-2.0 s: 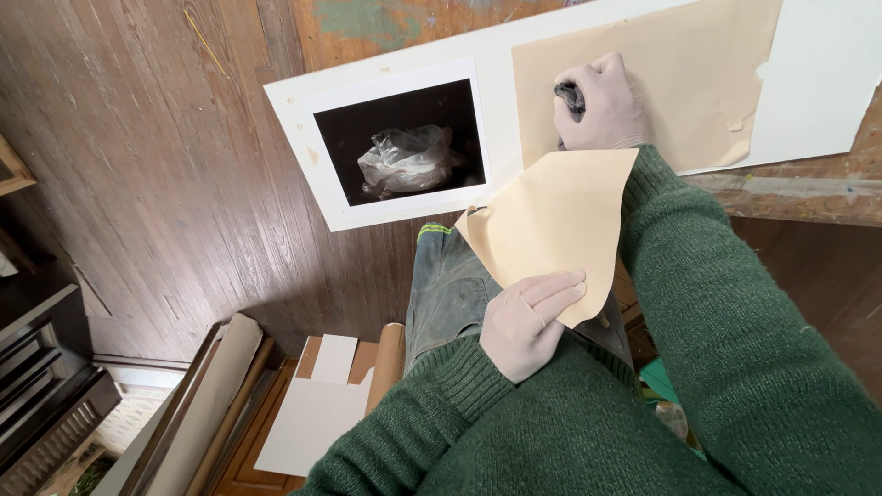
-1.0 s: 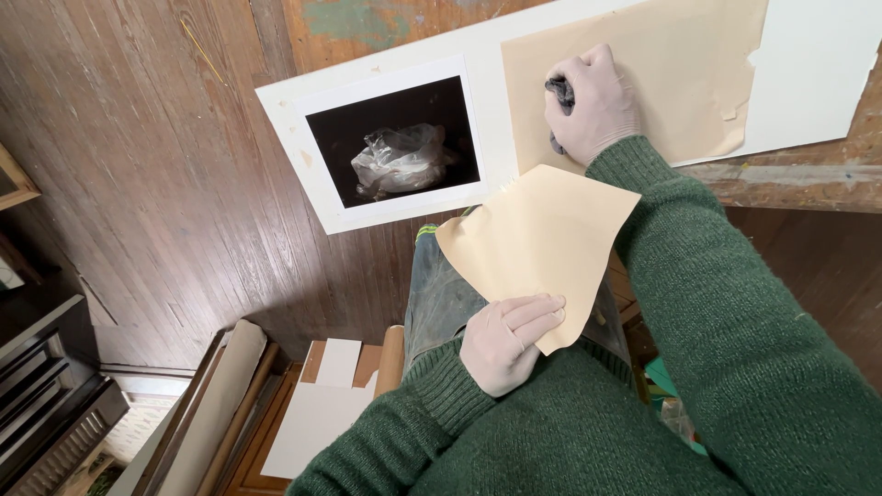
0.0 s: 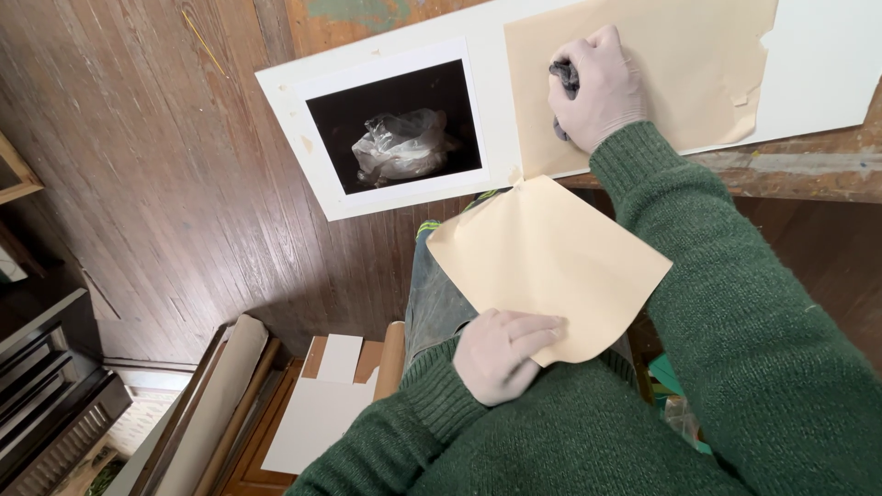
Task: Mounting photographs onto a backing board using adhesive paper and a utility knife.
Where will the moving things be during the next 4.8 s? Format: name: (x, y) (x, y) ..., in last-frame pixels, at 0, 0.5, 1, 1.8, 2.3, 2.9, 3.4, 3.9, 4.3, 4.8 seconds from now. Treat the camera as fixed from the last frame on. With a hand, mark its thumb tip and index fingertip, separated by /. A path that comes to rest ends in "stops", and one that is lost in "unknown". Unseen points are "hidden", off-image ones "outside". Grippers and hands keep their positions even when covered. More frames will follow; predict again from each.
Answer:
beige paper sheet: (547, 265) (429, 244) (336, 309) (466, 312) (597, 349) (568, 296) stops
gray cloth rag: (564, 83) (560, 86) (558, 79) (522, 75) (500, 80) (501, 95) (539, 123) (544, 191) (539, 216) (565, 215)
white backing board with photographs: (558, 99) (558, 99) (558, 99) (558, 99) (558, 99) (558, 99) (558, 99) (464, 46) (484, 46) (482, 50)
left hand: (529, 351)/(554, 333) (383, 316)/(393, 296) (280, 358)/(282, 336) (423, 389)/(416, 381) (511, 354)/(518, 350) (456, 292)/(456, 290) (391, 186)/(386, 171) (196, 123)/(221, 114) (208, 101)/(228, 101) (215, 108)/(222, 103)
right hand: (556, 79)/(562, 69) (552, 82)/(559, 72) (550, 74)/(556, 65) (520, 67)/(525, 43) (502, 71)/(503, 46) (500, 86)/(506, 61) (532, 110)/(546, 93) (537, 179)/(547, 169) (537, 202)/(534, 196) (571, 179)/(563, 187)

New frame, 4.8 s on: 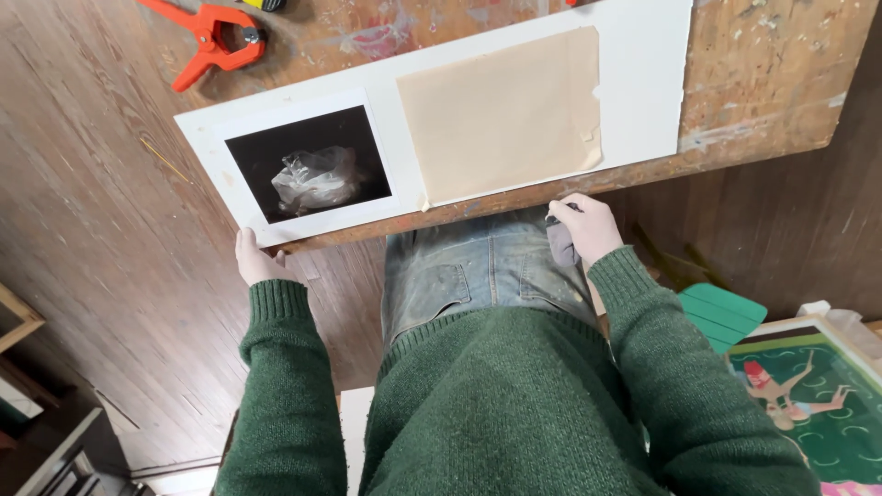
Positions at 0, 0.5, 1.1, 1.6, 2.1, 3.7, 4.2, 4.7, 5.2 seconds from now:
gray cloth rag: (561, 237) (620, 17) outside outside outside stops
yellow and black utility knife: (265, 4) (265, 4) (265, 4) (265, 4) hidden (236, 46) (437, 160) (650, 17) outside
white backing board with photographs: (448, 124) (431, 89) stops
left hand: (240, 233)/(243, 227) (396, 195)/(384, 171) (490, 165)/(479, 132) (477, 161)/(470, 121) (474, 155)/(469, 106) (497, 126)/(487, 103) (419, 166)/(413, 129) (477, 125)/(465, 90) (536, 75)/(533, 36)
right hand: (556, 205)/(551, 214) outside outside outside (577, 10)/(594, 3) (250, 73)/(215, 7) (465, 108)/(429, 117) (655, 8)/outside outside

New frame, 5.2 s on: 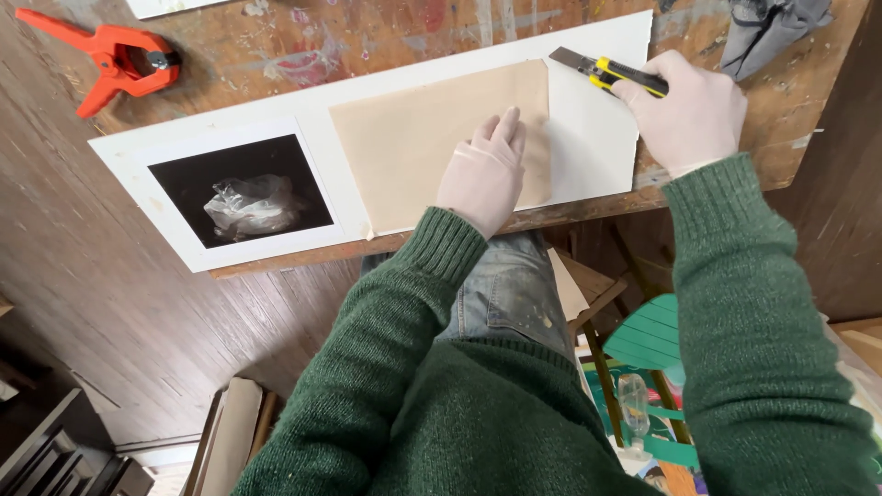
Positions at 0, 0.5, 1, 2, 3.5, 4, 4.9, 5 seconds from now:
yellow and black utility knife: (611, 73) (598, 81) (603, 77) (588, 102) (588, 107) (693, 64) hidden hidden
left hand: (511, 166)/(512, 123) (518, 149)/(523, 101) (516, 143)/(515, 105) (510, 142)/(517, 82) (504, 146)/(525, 82) (503, 109)/(526, 72) (524, 100)/(520, 99) (526, 100)/(520, 96)
right hand: (620, 88)/(646, 85) (614, 91)/(639, 84) (614, 88)/(641, 84) (600, 121)/(625, 102) (606, 124)/(631, 101) (706, 69)/(706, 74) (451, 199)/(459, 184) (450, 199)/(458, 182)

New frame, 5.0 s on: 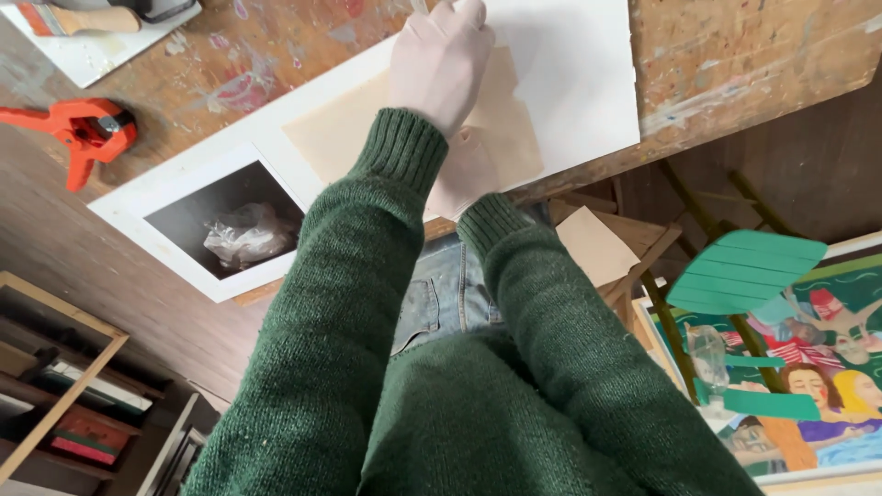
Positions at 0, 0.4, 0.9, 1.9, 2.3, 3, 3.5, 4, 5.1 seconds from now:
beige paper sheet with torn edge: (369, 124) (374, 118) (380, 112) (375, 114) (369, 116) (352, 124) (394, 128) (407, 134) (402, 136)
left hand: (480, 34)/(471, 32) (478, 48)/(465, 50) (467, 73)/(474, 58) (472, 118)/(475, 90) (455, 115)/(461, 103) (430, 90)/(431, 77) (525, 80)/(499, 132) (498, 104)/(488, 123) (491, 123)/(483, 145)
right hand: (432, 166)/(439, 145) (430, 159)/(438, 129) (425, 150)/(437, 128) (427, 162)/(437, 128) (423, 158)/(436, 119) (415, 162)/(426, 145) (428, 159)/(429, 133) (466, 176)/(470, 156) (433, 167)/(444, 146)

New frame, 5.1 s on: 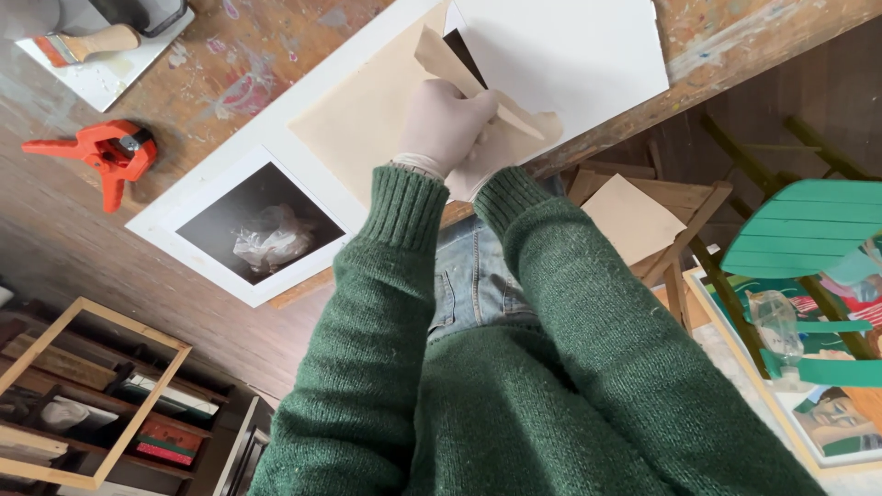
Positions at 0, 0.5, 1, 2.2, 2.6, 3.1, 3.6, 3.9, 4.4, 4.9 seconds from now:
beige paper sheet with torn edge: (393, 121) (394, 110) (405, 93) (408, 126) (433, 79) (414, 123) (450, 139) (464, 151) (492, 165) (563, 144)
left hand: (490, 99)/(484, 124) (483, 96)/(480, 116) (465, 112)/(459, 124) (471, 166)/(462, 179) (503, 156)/(497, 126) (469, 252)/(451, 212) (387, 236)/(389, 224) (236, 134)/(239, 102) (225, 142)/(233, 132) (371, 253)/(373, 251)
right hand: (439, 152)/(449, 129) (447, 159)/(456, 147) (455, 206)/(458, 159) (513, 144)/(501, 130) (296, 151)/(303, 99) (411, 173)/(433, 165) (453, 201)/(468, 195) (484, 212)/(495, 205) (547, 210)/(556, 201) (659, 166)/(676, 163)

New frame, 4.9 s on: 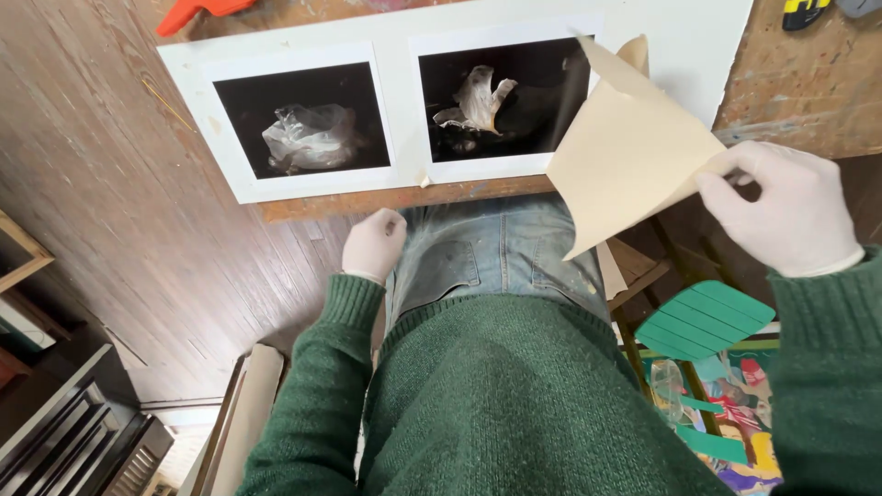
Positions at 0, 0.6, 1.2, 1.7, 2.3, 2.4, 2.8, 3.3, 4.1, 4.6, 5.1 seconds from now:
beige paper sheet with torn edge: (630, 149) (637, 155) (645, 180) (660, 205) (679, 197) (685, 201) (704, 200) (704, 204) (707, 226) (704, 223) (710, 218)
left hand: (400, 221)/(398, 222) (402, 233)/(395, 226) (390, 234)/(386, 229) (370, 240)/(365, 236) (349, 246)/(343, 240) (338, 242)/(328, 236) (307, 235)/(288, 225) (386, 234)/(384, 225) (367, 264)/(365, 262) (367, 254)/(365, 250) (406, 255)/(407, 252)
right hand: (705, 176)/(715, 179) (722, 209)/(732, 210) (708, 262)/(712, 262) (740, 258)/(744, 258) (774, 243)/(776, 246) (778, 243)/(780, 246) (801, 235)/(799, 238) (804, 237)/(806, 239) (813, 238)/(815, 243) (801, 245)/(804, 247) (796, 238)/(804, 236)

